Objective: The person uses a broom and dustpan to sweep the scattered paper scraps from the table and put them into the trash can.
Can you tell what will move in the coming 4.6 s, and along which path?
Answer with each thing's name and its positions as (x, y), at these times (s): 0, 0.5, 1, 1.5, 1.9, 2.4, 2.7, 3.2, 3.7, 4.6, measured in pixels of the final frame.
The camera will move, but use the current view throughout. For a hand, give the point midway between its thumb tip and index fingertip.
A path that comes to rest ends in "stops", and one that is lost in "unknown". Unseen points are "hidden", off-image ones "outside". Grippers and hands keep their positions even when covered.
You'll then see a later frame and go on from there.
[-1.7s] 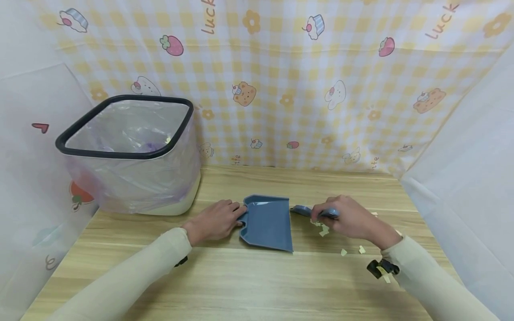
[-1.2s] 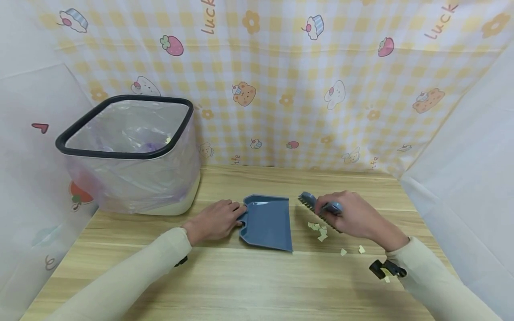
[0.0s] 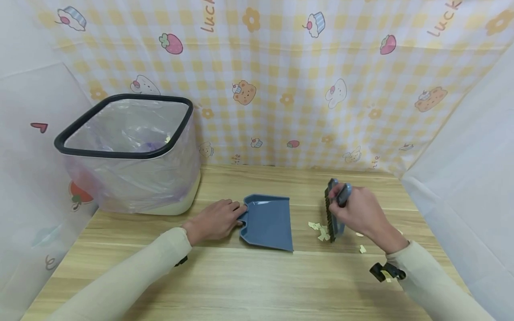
small blue hand broom: (334, 211) (339, 223) (328, 222) (314, 220) (301, 217) (283, 212) (279, 213) (297, 212) (283, 215) (308, 214)
pile of yellow paper scraps: (320, 231) (320, 231) (318, 230) (305, 228) (295, 227) (276, 226) (267, 227) stops
right hand: (331, 202) (330, 213) (318, 211) (305, 208) (292, 204) (276, 200) (274, 199) (291, 201) (277, 206) (302, 202)

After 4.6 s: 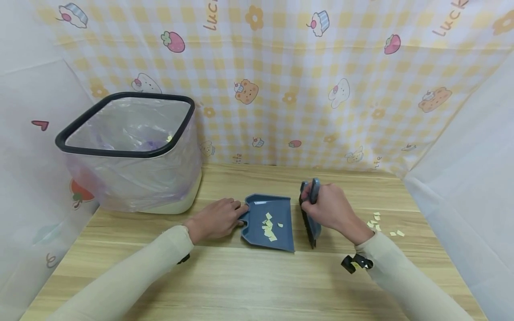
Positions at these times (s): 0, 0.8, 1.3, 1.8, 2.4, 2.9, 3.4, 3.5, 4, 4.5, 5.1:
blue dustpan: (268, 222) (267, 217) (265, 200) (262, 182) (254, 158) (241, 134) (190, 112) (180, 109) (132, 110) (117, 115) (124, 113)
pile of yellow paper scraps: (269, 227) (267, 222) (266, 206) (264, 188) (257, 164) (245, 142) (195, 118) (185, 116) (139, 114) (125, 124) (149, 145)
left hand: (241, 216) (239, 211) (235, 196) (229, 177) (216, 153) (200, 131) (144, 113) (133, 112) (80, 114) (62, 120) (70, 118)

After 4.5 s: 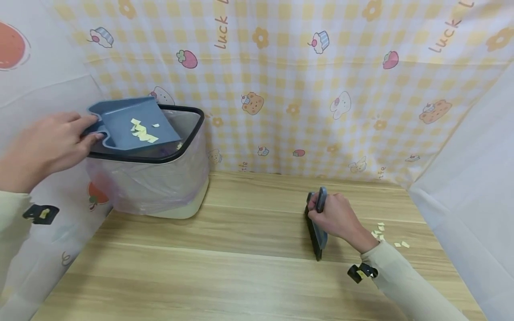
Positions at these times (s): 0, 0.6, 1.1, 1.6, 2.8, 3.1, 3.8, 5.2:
blue dustpan: (135, 124) (141, 122) (137, 114) (137, 112) (202, 129) (218, 134) (258, 172) (274, 227)
pile of yellow paper scraps: (142, 132) (162, 150) hidden hidden hidden hidden hidden hidden
left hand: (88, 128) (95, 126) (90, 119) (90, 117) (159, 132) (177, 138) (221, 170) (246, 220)

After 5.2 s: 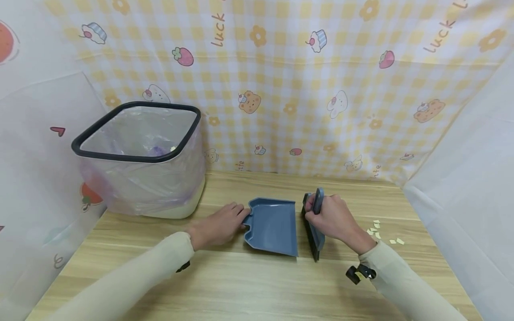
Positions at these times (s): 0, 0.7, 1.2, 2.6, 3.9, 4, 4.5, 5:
small blue hand broom: (314, 226) (313, 225) (328, 221) (402, 225) (377, 230) (383, 234) (400, 258) (373, 238)
right hand: (307, 213) (306, 213) (324, 207) (397, 214) (372, 217) (379, 220) (395, 241) (370, 225)

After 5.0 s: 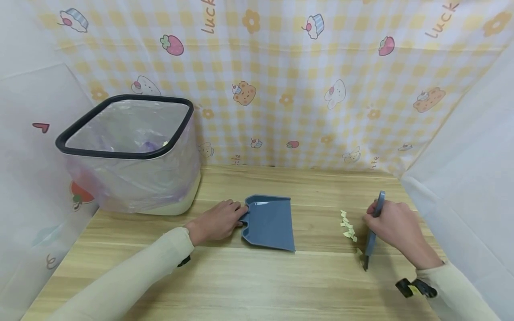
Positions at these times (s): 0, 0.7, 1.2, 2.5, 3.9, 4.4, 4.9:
small blue hand broom: (372, 232) (368, 214) (357, 206) (332, 213) (300, 217) (283, 213) (270, 214)
pile of yellow paper scraps: (349, 228) (349, 228) (349, 228) (315, 229) (295, 227) (281, 226) (262, 227)
right hand: (369, 219) (367, 200) (351, 195) (326, 199) (292, 204) (274, 201) (261, 202)

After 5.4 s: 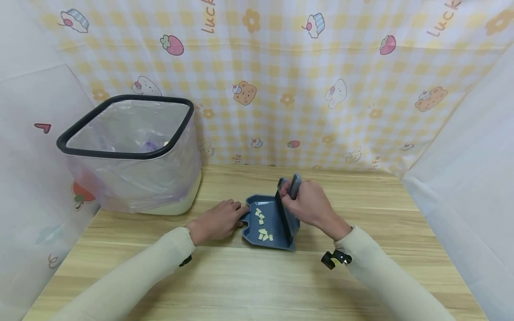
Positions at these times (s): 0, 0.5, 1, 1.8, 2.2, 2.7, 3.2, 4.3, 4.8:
small blue hand broom: (288, 211) (289, 214) (282, 212) (280, 215) (284, 208) (307, 211) (295, 217) (284, 212) (306, 214)
right hand: (283, 198) (284, 201) (278, 199) (276, 203) (283, 196) (306, 197) (289, 203) (277, 199) (305, 200)

